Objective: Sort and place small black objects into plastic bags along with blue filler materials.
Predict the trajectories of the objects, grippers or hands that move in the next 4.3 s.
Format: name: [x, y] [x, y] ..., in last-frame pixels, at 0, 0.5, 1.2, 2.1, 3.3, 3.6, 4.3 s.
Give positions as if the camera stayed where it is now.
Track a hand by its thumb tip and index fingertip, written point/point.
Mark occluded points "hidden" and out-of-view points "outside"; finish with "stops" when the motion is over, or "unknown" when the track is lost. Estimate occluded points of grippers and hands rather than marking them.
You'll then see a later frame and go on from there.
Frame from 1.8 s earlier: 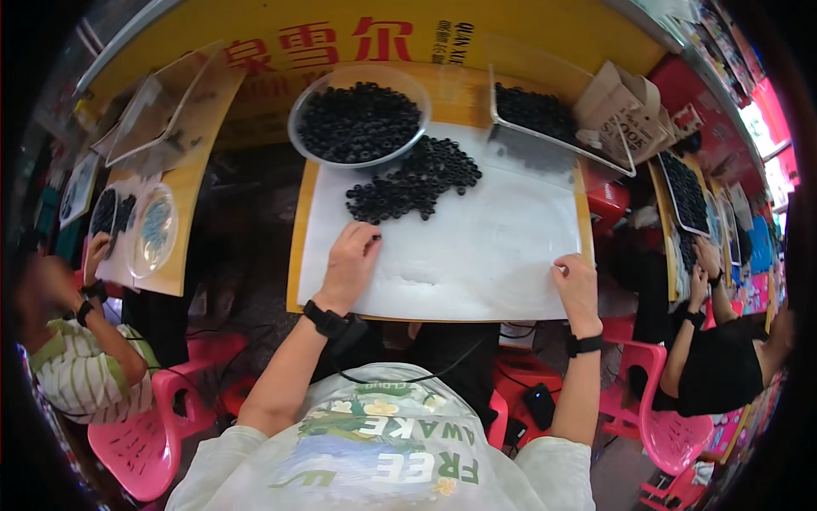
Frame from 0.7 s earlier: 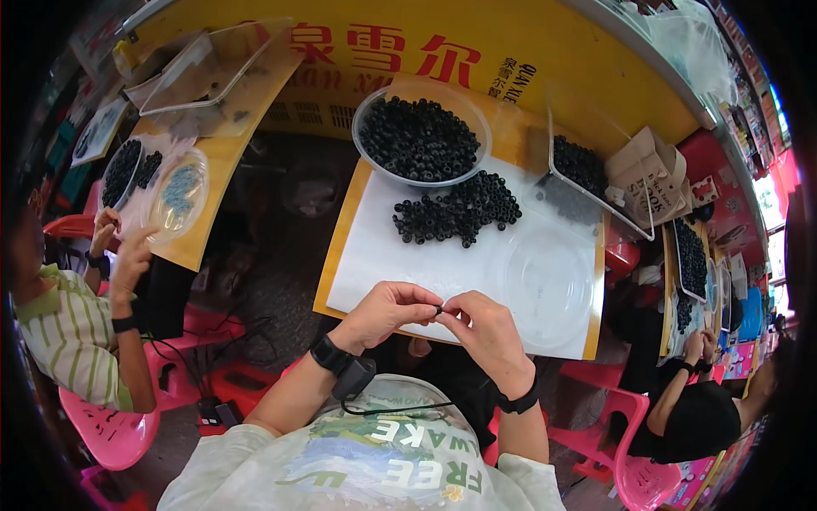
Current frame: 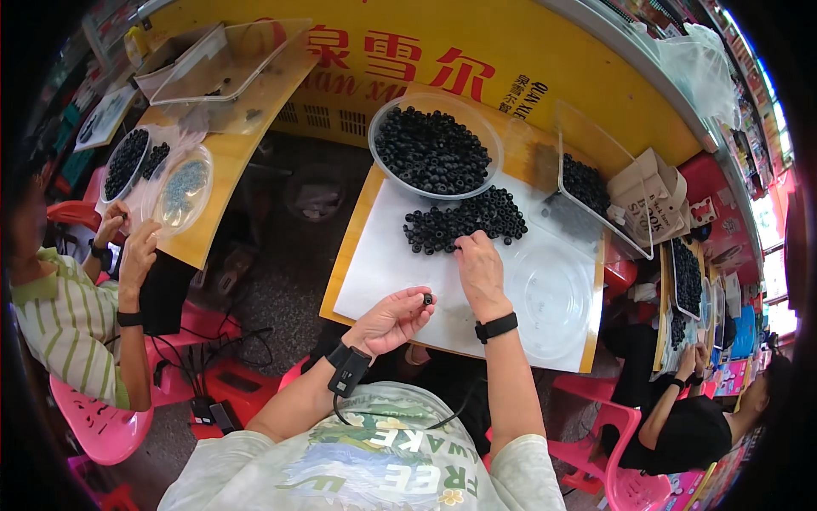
black plastic ring cap: [428, 299] [441, 295] [457, 296] [451, 322] hidden hidden hidden
small black insert: [457, 248] [461, 290] [466, 302] hidden hidden hidden hidden
black plastic ring cap: hidden hidden hidden hidden [471, 255] [462, 297] [458, 322]
left hand: [417, 297]/[425, 291] [431, 293]/[436, 286] [446, 298]/[451, 287] [445, 318]/[454, 300] [424, 298]/[434, 295] [445, 295]/[454, 297] [455, 323]/[458, 315]
right hand: [461, 252]/[460, 243] [466, 296]/[466, 282] [469, 307]/[471, 295] [449, 336]/[451, 310] [469, 258]/[474, 252] [467, 301]/[462, 288] [540, 344]/[544, 345]

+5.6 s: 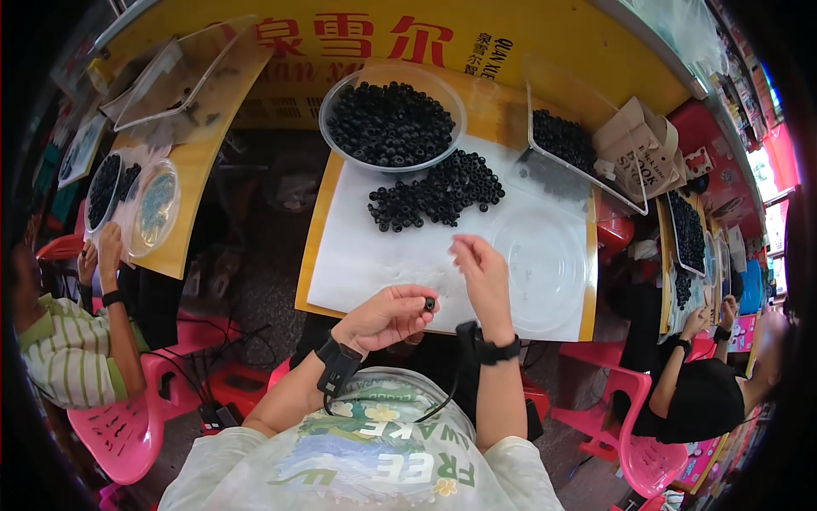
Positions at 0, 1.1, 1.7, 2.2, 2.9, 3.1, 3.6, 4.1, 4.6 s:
black plastic ring cap: [429, 304] [428, 264] [430, 276] [438, 304] hidden hidden hidden hidden hidden
black plastic ring cap: hidden hidden hidden hidden hidden [430, 228] [434, 237] [418, 272] [399, 268]
left hand: [420, 303]/[432, 296] [417, 264]/[423, 255] [420, 276]/[429, 268] [428, 300]/[436, 284] [415, 230]/[420, 225] [417, 234]/[422, 226] [434, 245]/[439, 229] [411, 277]/[416, 266] [395, 273]/[399, 262]
right hand: [455, 253]/[456, 240] [445, 280]/[447, 268] [432, 293]/[437, 280] [435, 312]/[434, 294] [533, 248]/[541, 217] [458, 275]/[461, 254] [450, 268]/[451, 253] [425, 272]/[422, 268] [468, 273]/[472, 260]

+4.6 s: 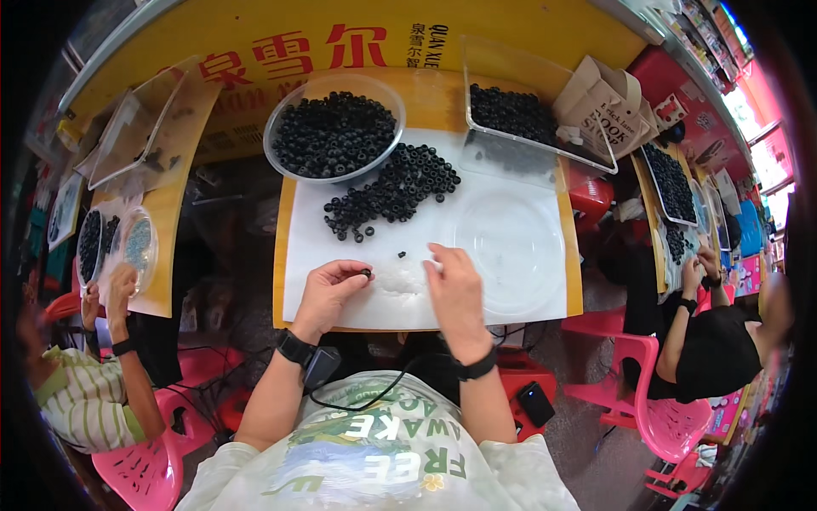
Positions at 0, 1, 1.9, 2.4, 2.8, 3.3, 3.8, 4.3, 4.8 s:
black plastic ring cap: [366, 273] [399, 286] [370, 273] [389, 276] [390, 280] [391, 314] hidden hidden hidden
small black insert: [402, 254] [402, 254] [403, 251] [398, 278] hidden hidden hidden hidden hidden
left hand: [363, 279]/[366, 267] [390, 290]/[397, 276] [361, 277]/[365, 265] [378, 281]/[383, 269] [380, 283]/[386, 269] [384, 311]/[394, 283] [373, 252]/[376, 242] [365, 238]/[375, 227] [404, 269]/[414, 262]
right hand: [435, 267]/[437, 254] [411, 294]/[413, 284] [406, 257]/[403, 243] [404, 285]/[401, 271] [398, 292]/[399, 278] [393, 325]/[387, 305] [518, 160]/[521, 139] [506, 260]/[513, 257] [499, 273]/[505, 270]

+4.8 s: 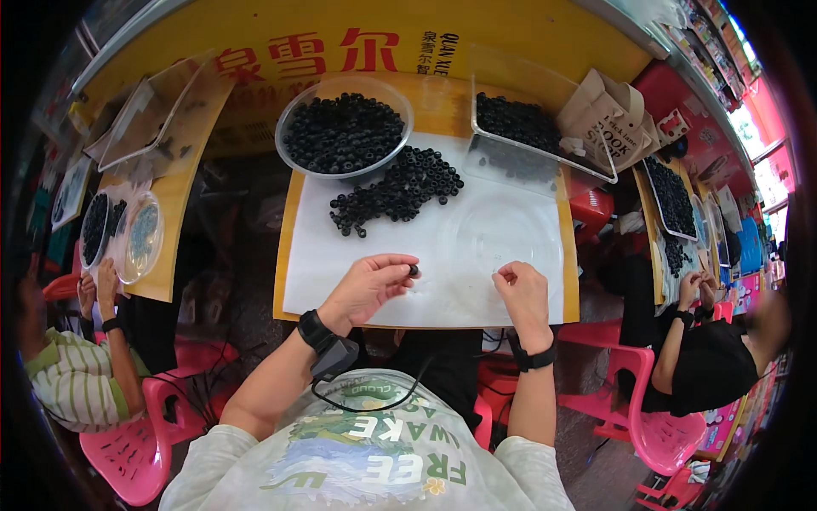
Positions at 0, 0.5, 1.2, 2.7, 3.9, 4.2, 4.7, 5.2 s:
black plastic ring cap: [414, 271] [417, 290] [391, 283] [391, 270] [395, 290] [395, 289] hidden hidden
left hand: [404, 267]/[413, 261] [407, 289]/[419, 282] [381, 283]/[391, 279] [378, 271]/[389, 261] [384, 286]/[397, 268] [384, 288]/[400, 273] [356, 246]/[358, 230] [354, 246]/[353, 226]
right hand: [496, 276]/[502, 274] [428, 301]/[434, 295] [422, 252]/[426, 250] [413, 275]/[410, 261] [395, 300]/[391, 277] [394, 299]/[390, 279] [540, 166]/[550, 150] [504, 265]/[506, 259]

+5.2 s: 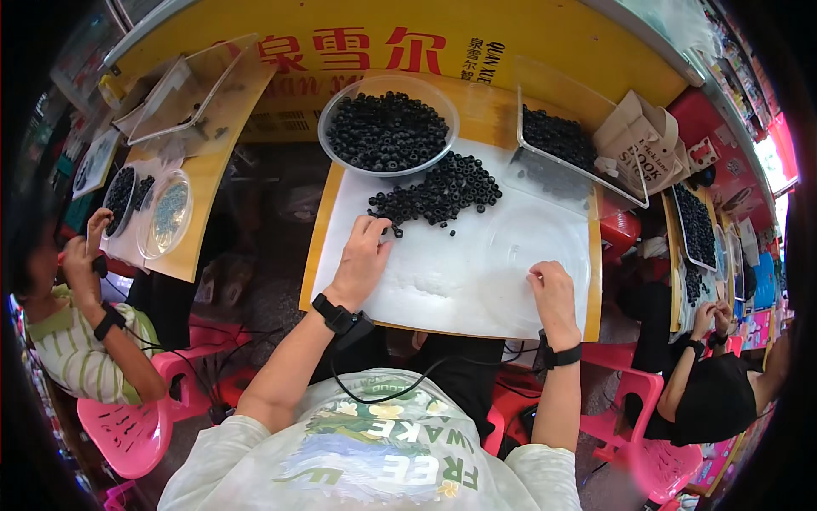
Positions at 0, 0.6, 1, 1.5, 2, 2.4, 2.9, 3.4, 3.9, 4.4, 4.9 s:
black plastic ring cap: hidden hidden [394, 246] [400, 253] [411, 270] [416, 275] [409, 276] [405, 265] [380, 246] [414, 280] [419, 289]
left hand: [388, 245]/[389, 226] [383, 238]/[386, 227] [394, 251]/[393, 239] [390, 255]/[399, 246] [401, 268]/[411, 260] [409, 276]/[415, 267] [403, 273]/[409, 267] [397, 264]/[402, 258] [373, 247]/[376, 240] [403, 280]/[411, 271] [409, 290]/[417, 281]
right hand: [533, 278]/[535, 272] [462, 296]/[458, 287] [439, 293]/[437, 285] [434, 289]/[431, 281] [425, 284]/[426, 274] [422, 284]/[426, 275] [418, 285]/[423, 281] [411, 279]/[414, 265] [444, 264]/[448, 254] [428, 287]/[425, 277] [425, 297]/[427, 284]

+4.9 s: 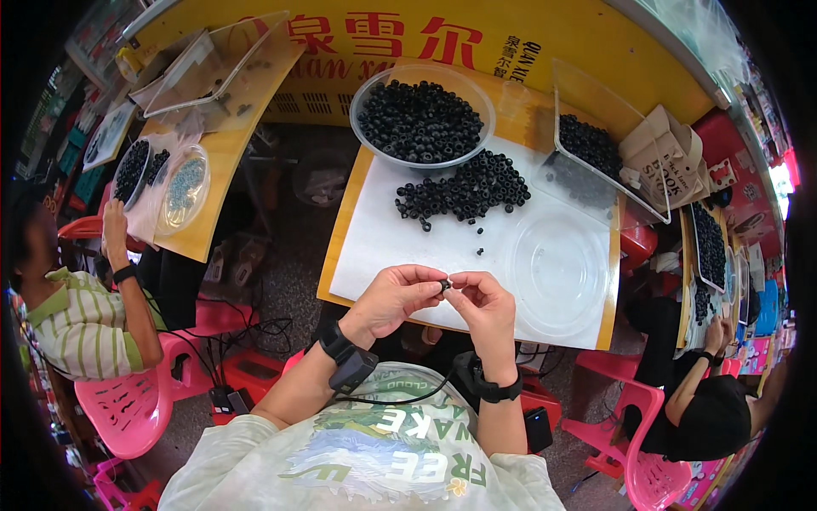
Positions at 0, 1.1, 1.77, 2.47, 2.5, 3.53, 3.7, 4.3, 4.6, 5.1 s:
black plastic ring cap: [444, 285] [436, 273] [438, 274] [436, 273] [436, 273] [613, 158] hidden hidden hidden hidden
small black insert: [480, 252] [448, 275] hidden hidden hidden hidden hidden hidden hidden hidden
black plastic ring cap: hidden hidden hidden hidden hidden [431, 226] [428, 227] [452, 262] [461, 283] [449, 279]
left hand: [435, 285]/[442, 276] [423, 272]/[431, 266] [426, 273]/[433, 263] [426, 274]/[432, 263] [426, 274]/[432, 264] [424, 230]/[425, 218] [424, 235]/[429, 226] [447, 266]/[452, 254] [449, 279]/[460, 269] [437, 278]/[447, 268]
right hand: [450, 293]/[453, 281] [451, 282]/[452, 274] [446, 284]/[448, 272] [442, 284]/[443, 274] [441, 285]/[443, 274] [608, 168]/[618, 153] [598, 200]/[608, 185] [535, 271]/[537, 265] [482, 286]/[482, 278] [458, 286]/[462, 274]

